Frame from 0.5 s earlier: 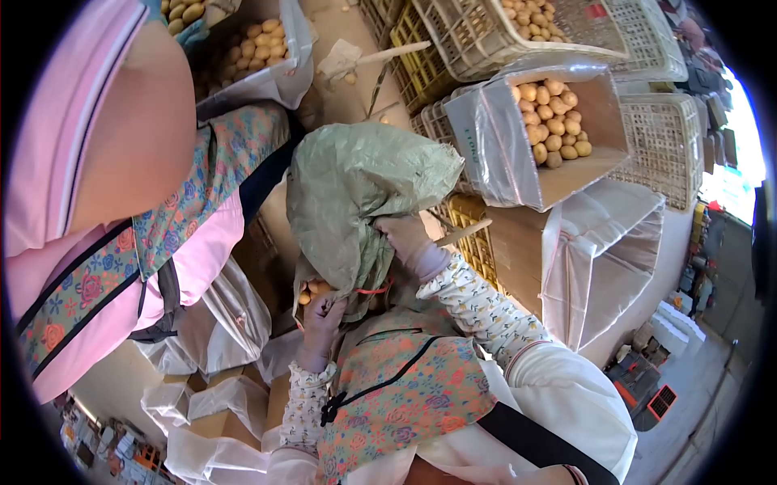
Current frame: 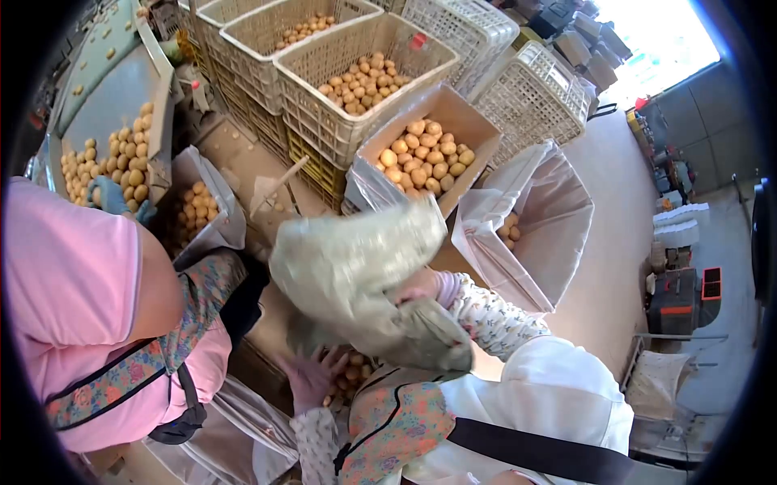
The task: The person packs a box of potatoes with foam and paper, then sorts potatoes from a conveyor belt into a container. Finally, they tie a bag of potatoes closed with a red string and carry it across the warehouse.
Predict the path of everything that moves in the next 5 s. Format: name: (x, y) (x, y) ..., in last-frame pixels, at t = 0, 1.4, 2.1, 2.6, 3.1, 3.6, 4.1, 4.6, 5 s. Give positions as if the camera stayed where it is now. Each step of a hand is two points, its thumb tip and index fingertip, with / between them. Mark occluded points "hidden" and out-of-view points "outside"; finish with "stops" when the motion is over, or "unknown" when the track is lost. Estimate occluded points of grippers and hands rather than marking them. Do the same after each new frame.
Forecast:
empty green woven sack: (362, 279) (562, 185) (568, 246) (568, 246) (568, 246) hidden hidden hidden hidden
green sack filled with potatoes: (346, 373) (346, 373) (339, 375) (375, 363) (464, 394) (531, 457) outside outside outside
left hand: (295, 345)/(310, 327) (316, 401)/(292, 405) (327, 412)/(325, 408) (377, 405)/(369, 403) (495, 400)/(490, 404) (564, 434)/(562, 434) outside outside outside
right hand: (386, 306)/(371, 297) (541, 194)/(547, 159) (359, 353)/(358, 339) (413, 323)/(415, 320) (471, 366)/(468, 360) (515, 464)/(511, 461) outside outside outside

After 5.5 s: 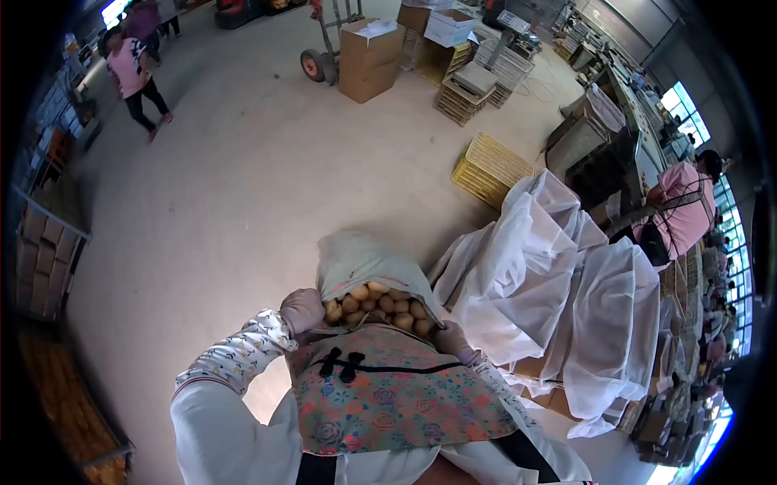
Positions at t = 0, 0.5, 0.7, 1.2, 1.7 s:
green sack filled with potatoes: (373, 291) (358, 151) (345, 114) (338, 47) (338, 44)
left hand: (317, 314)/(310, 311) (311, 155)/(304, 150) (305, 118)/(300, 117) (309, 42)/(308, 46) (314, 47)/(310, 48)
right hand: (433, 327)/(433, 328) (402, 194)/(401, 198) (386, 136)/(385, 141) (367, 64)/(367, 69) (361, 46)/(361, 50)

